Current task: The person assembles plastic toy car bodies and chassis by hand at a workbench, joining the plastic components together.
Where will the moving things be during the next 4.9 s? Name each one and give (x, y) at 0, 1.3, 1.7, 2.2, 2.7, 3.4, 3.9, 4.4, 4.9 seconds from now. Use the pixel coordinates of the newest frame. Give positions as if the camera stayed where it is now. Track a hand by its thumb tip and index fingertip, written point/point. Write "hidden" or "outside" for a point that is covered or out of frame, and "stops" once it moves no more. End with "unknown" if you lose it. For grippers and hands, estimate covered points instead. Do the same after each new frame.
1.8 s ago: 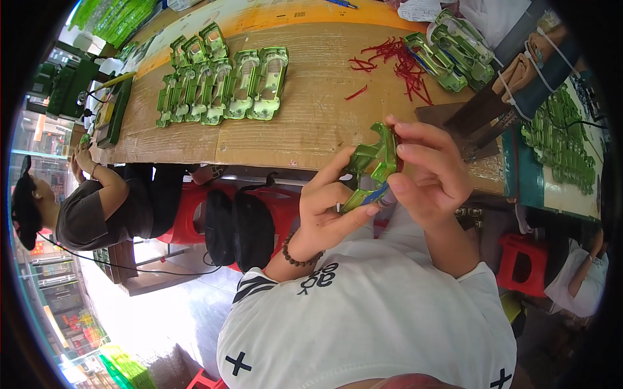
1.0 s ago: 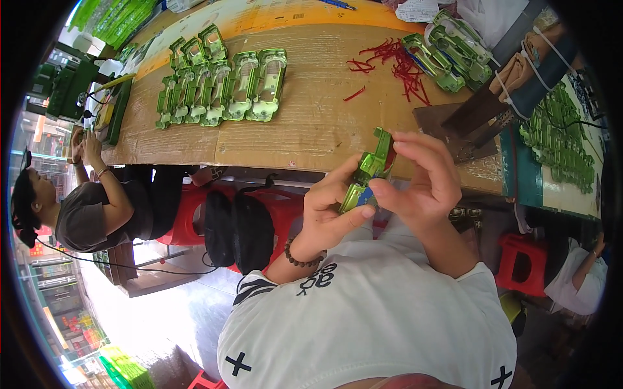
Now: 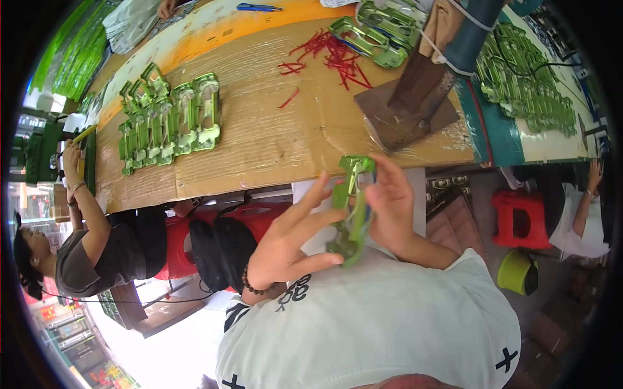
green toy car body: (352, 208) (460, 154) (458, 156) (462, 150) (464, 153) (466, 155) (497, 169) (493, 118) outside
left hand: (341, 243)/(331, 212) (330, 152)/(321, 137) (329, 152)/(321, 136) (330, 152)/(322, 137) (329, 152)/(320, 137) (324, 151)/(319, 137) (317, 150)/(313, 139) (327, 152)/(320, 137) (332, 149)/(325, 138)
right hand: (365, 196)/(373, 155) (439, 125)/(405, 123) (440, 123)/(407, 125) (452, 114)/(430, 114) (454, 116)/(430, 114) (451, 119)/(435, 117) (500, 147)/(480, 129) (487, 93)/(490, 90) outside

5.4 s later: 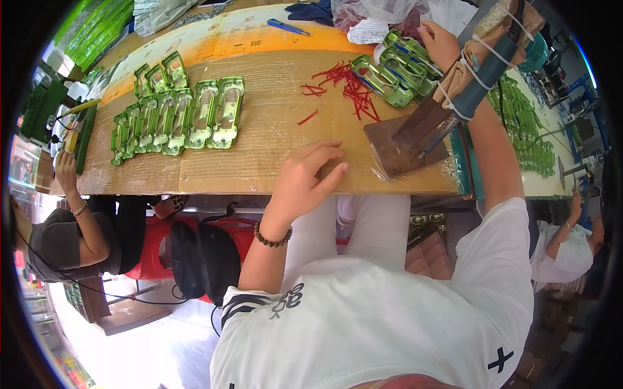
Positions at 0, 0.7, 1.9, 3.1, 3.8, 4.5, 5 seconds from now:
green toy car body: (227, 113) (246, 108) (314, 190) (341, 244) (330, 227) (385, 213) (441, 187)
thin red plastic strip: (308, 118) hidden hidden (382, 221) hidden hidden hidden
left hand: (344, 167)/(339, 157) (254, 122)/(237, 122) (324, 218)/(315, 223) (307, 234)/(350, 247) (296, 210)/(349, 216) (358, 242)/(356, 198) (324, 163)/(324, 149)
right hand: (421, 31)/(420, 23) (309, 127)/(297, 116) (340, 171)/(327, 159) (388, 229)/(380, 198) (360, 228)/(358, 199) (405, 184)/(389, 167) (435, 160)/(408, 157)

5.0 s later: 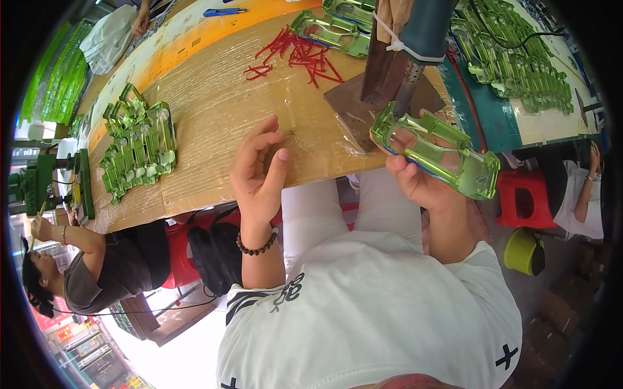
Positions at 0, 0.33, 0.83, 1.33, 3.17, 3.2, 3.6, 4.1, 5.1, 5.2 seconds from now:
green toy car body: (435, 153) (439, 151) (444, 149) (437, 147) (437, 150) (433, 153) (494, 129) (446, 57) hidden hidden
right hand: (427, 114)/(385, 120) (427, 113)/(379, 119) (428, 114)/(384, 120) (438, 104)/(409, 117) (448, 108)/(415, 105) (448, 111)/(414, 106) (499, 117)/(492, 104) (426, 30)/(438, 25) (446, 75)/(453, 73) (449, 175)/(456, 172)

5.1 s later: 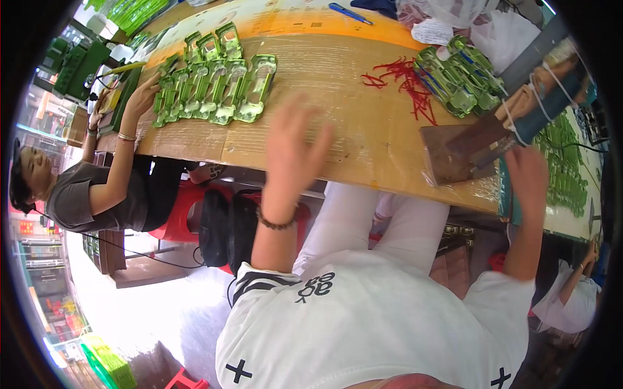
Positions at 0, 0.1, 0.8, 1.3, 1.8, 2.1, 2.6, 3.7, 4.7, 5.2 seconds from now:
green toy car body: (256, 88) (256, 88) (286, 120) (307, 135) (317, 153) (344, 175) (367, 181) (458, 219) (490, 209) (493, 208)
thin red plastic strip: hidden hidden hidden hidden (369, 107) (376, 129) (389, 170) hidden hidden hidden
left hand: (329, 124)/(319, 114) (294, 95)/(275, 86) (300, 140)/(283, 138) (322, 159)/(298, 164) (332, 178)/(309, 181) (352, 206)/(330, 207) (372, 214)/(352, 213) (382, 223)/(389, 173) unknown
right hand: (507, 154)/(511, 155) (487, 227)/(490, 227) (381, 78)/(380, 81) (392, 79)/(390, 79) (379, 110)/(367, 94) (382, 155)/(361, 145) (382, 183)/(389, 156) (463, 191)/(441, 182) (478, 175)/(460, 166) (480, 175)/(464, 165)

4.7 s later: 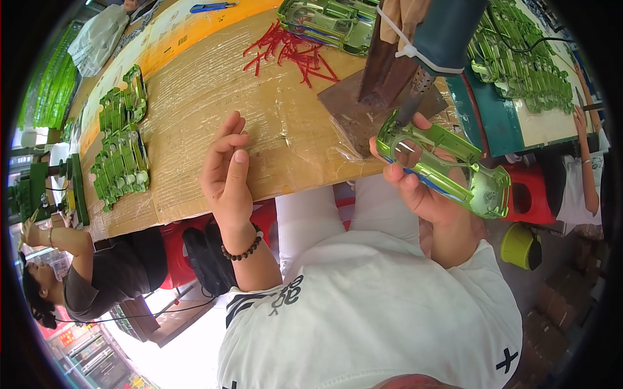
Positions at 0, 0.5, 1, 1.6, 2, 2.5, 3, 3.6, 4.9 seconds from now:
green toy car body: (443, 165) (448, 162) (438, 162) (444, 164) (446, 163) (446, 162) (443, 162) (454, 164) (457, 59)
right hand: (418, 118)/(380, 123) (421, 117)/(385, 121) (430, 103)/(422, 128) (432, 105)/(404, 111) (438, 107)/(407, 111) (437, 106)/(415, 112) (429, 104)/(404, 110) (468, 130)/(441, 116) (462, 51)/(469, 49)

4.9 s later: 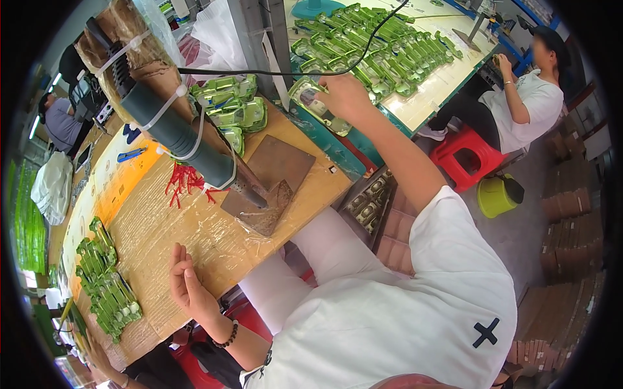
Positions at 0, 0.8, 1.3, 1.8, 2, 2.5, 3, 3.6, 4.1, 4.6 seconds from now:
green toy car body: (319, 105) (365, 89) hidden hidden hidden hidden hidden hidden hidden hidden
green toy car body: (126, 297) (126, 297) (126, 297) (141, 288) (146, 300) (187, 313) (204, 304) (226, 315) (229, 337) (236, 338)
thin red plastic strip: hidden hidden hidden hidden hidden hidden (196, 290) (215, 292) (228, 314) hidden
left hand: (186, 268)/(190, 260) (190, 262)/(192, 257) (135, 279)/(122, 280) (159, 289)/(149, 290) (167, 295)/(158, 297) (214, 317)/(214, 316) (234, 312)/(229, 310) (234, 333)/(247, 310) (217, 335)/(264, 312) (220, 329)/(269, 307)
right hand: (319, 95)/(326, 88) (349, 78)/(363, 69) (369, 153)/(379, 152) (178, 191)/(181, 192) (180, 184)/(181, 185) (183, 288)/(167, 303) (209, 288)/(185, 289) (237, 310)/(208, 289) (259, 329)/(226, 322) (261, 321)/(231, 313)

